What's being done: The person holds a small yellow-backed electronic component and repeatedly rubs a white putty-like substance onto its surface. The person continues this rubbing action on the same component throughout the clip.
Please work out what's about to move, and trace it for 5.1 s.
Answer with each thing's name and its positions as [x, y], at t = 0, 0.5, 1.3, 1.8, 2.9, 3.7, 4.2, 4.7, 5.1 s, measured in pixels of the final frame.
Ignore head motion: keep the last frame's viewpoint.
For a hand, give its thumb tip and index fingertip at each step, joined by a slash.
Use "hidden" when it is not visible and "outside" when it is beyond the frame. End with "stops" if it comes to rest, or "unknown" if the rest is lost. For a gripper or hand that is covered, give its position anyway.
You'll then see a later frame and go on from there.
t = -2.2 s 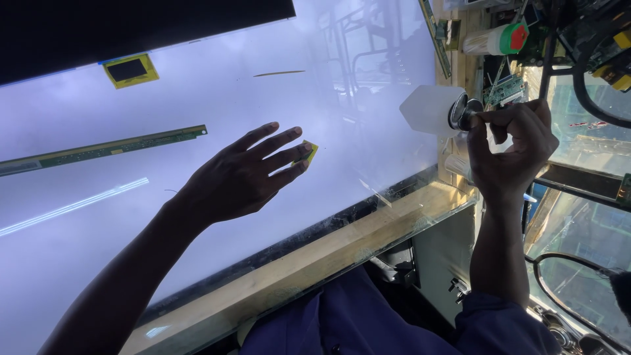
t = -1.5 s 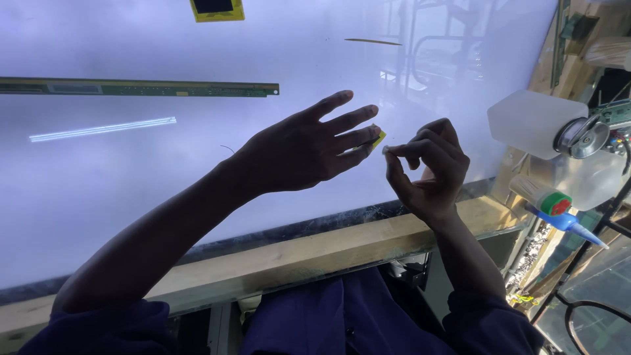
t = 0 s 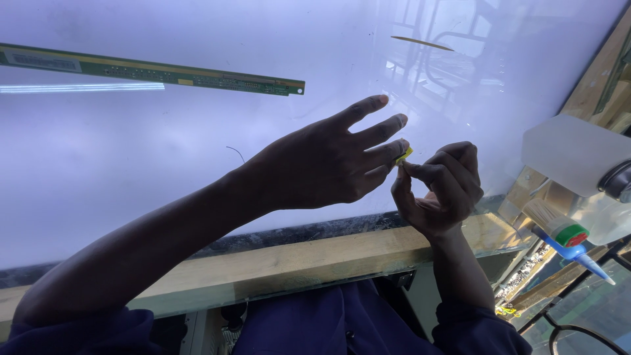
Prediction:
small yellow-edged black chip film: [403, 155] [403, 156] [404, 156] [404, 157] [407, 155] [415, 158] stops
small white putty-like wad: [400, 164] [400, 165] [401, 166] [398, 165] [406, 165] [417, 155] [417, 155] [421, 161] [409, 163]
left hand: [384, 164]/[390, 158] [386, 165]/[399, 153] [387, 166]/[403, 152] [387, 167]/[402, 152] [393, 164]/[408, 152] [397, 160]/[405, 160] stops
right hand: [407, 161]/[405, 173] [406, 163]/[406, 173] [407, 164]/[406, 168] [405, 161]/[405, 168] [412, 161]/[412, 169] [424, 154]/[422, 163] [426, 155]/[424, 163] [426, 158]/[424, 164] [419, 160]/[416, 166]

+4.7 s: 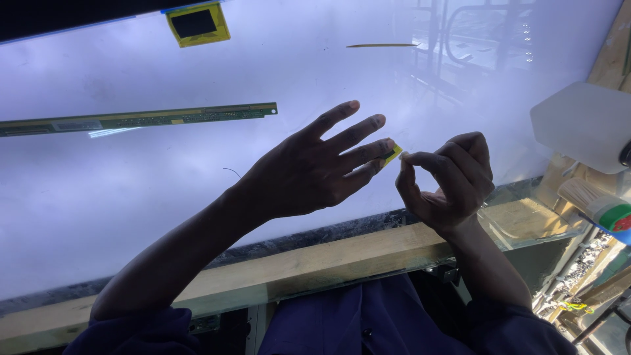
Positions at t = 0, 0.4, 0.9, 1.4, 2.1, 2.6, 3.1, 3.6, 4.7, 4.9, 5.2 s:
small white putty-like wad: [404, 156] [393, 159] [387, 159] [392, 165] [386, 160] [385, 163] [381, 162] [409, 192] [389, 218] [387, 229] [383, 242]
left hand: [371, 160]/[386, 158] [374, 160]/[384, 157] [375, 161]/[386, 152] [374, 160]/[388, 151] [373, 162]/[381, 152] [363, 160]/[368, 154] [358, 160]/[355, 163] [354, 162]/[357, 169] [372, 236]/[366, 229] [376, 244]/[369, 235] [377, 256]/[371, 243]
right hand: [409, 152]/[408, 158] [403, 155]/[401, 161] [396, 157]/[395, 161] [399, 160]/[397, 165] [395, 158]/[393, 163] [392, 160]/[392, 165] [391, 160]/[390, 164] [406, 190]/[412, 191] [398, 213]/[408, 203] [387, 222]/[399, 213] [380, 236]/[387, 232]

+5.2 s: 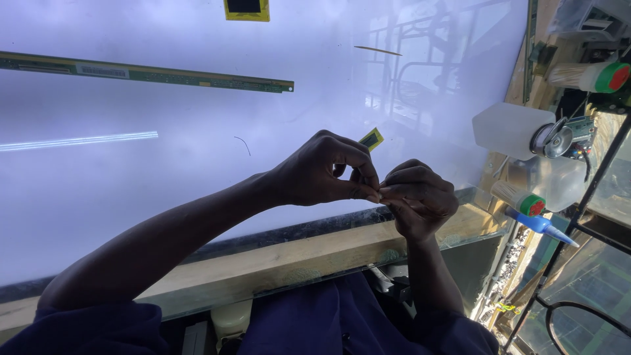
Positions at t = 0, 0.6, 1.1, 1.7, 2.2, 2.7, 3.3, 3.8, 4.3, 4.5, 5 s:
small white putty-like wad: [381, 194] [380, 185] [371, 198] [375, 156] [363, 156] [363, 159] [371, 146] stops
left hand: [380, 200]/[374, 191] [381, 190]/[375, 180] [372, 206]/[368, 196] [350, 155]/[352, 156] [337, 151]/[335, 155] [338, 152]/[335, 155] [340, 151]/[349, 149] [357, 142]/[345, 142] [356, 140]/[355, 137] [360, 141]/[362, 132] [364, 139]/[369, 134]
right hand: [376, 194]/[380, 193] [379, 184]/[380, 181] [368, 196]/[369, 198] [373, 153]/[378, 159] [359, 155]/[366, 164] [360, 156]/[368, 167] [366, 144]/[376, 148] [373, 144]/[373, 152] [376, 145]/[376, 153] stops

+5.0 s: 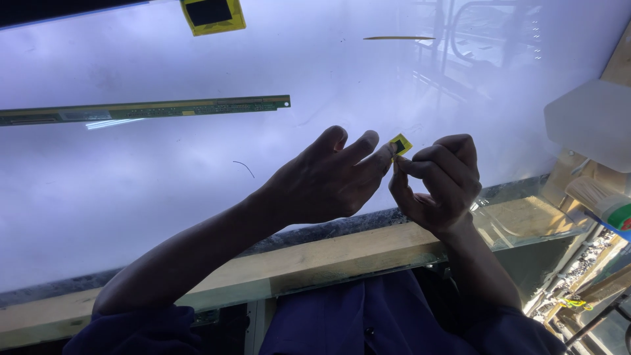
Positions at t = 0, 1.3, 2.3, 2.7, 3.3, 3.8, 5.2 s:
small yellow-edged black chip film: [399, 146] [402, 146] [369, 111] [366, 114] [395, 141] [394, 143] [380, 132]
small white putty-like wad: [397, 159] [405, 159] [379, 176] [364, 205] outside [443, 171] [393, 150]
left hand: [379, 162]/[388, 151] [382, 165]/[390, 156] [338, 139]/[364, 129] [339, 140]/[367, 130] [369, 158]/[387, 159] [366, 164]/[381, 157] [366, 146]/[366, 129]
right hand: [403, 156]/[401, 168] [406, 157]/[409, 175] [377, 186]/[389, 189] [366, 206]/[378, 211] outside [454, 167]/[456, 178] [396, 144]/[401, 162]

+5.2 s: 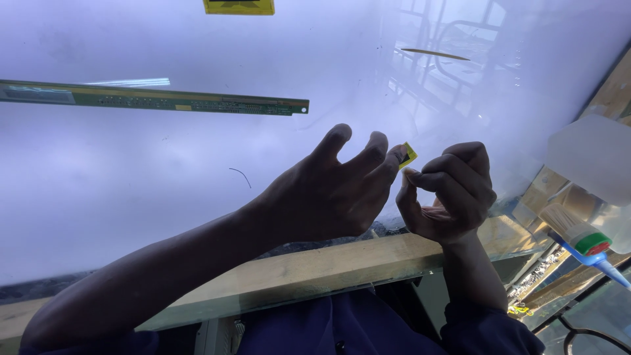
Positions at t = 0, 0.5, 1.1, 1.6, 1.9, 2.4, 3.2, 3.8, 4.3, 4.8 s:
small yellow-edged black chip film: [406, 156] [401, 159] [401, 154] [402, 152] [403, 153] [413, 156] [419, 158] stops
small white putty-like wad: [407, 172] [400, 170] [403, 171] [403, 167] [401, 169] [412, 164] [429, 164] [423, 163] stops
left hand: [393, 170]/[392, 150] [389, 166]/[382, 151] [385, 170]/[382, 152] [385, 168]/[387, 149] [388, 171]/[394, 150] [391, 170]/[395, 156] [405, 180]/[412, 170] [399, 174]/[414, 156] [399, 172]/[413, 156] [405, 174]/[417, 157]
right hand: [411, 166]/[414, 184] [402, 165]/[407, 177] [407, 165]/[410, 182] [407, 163]/[410, 180] [406, 165]/[408, 180] [413, 158]/[416, 175] [431, 157]/[438, 178] [426, 157]/[429, 174] [424, 156]/[425, 172] [423, 157]/[424, 170]

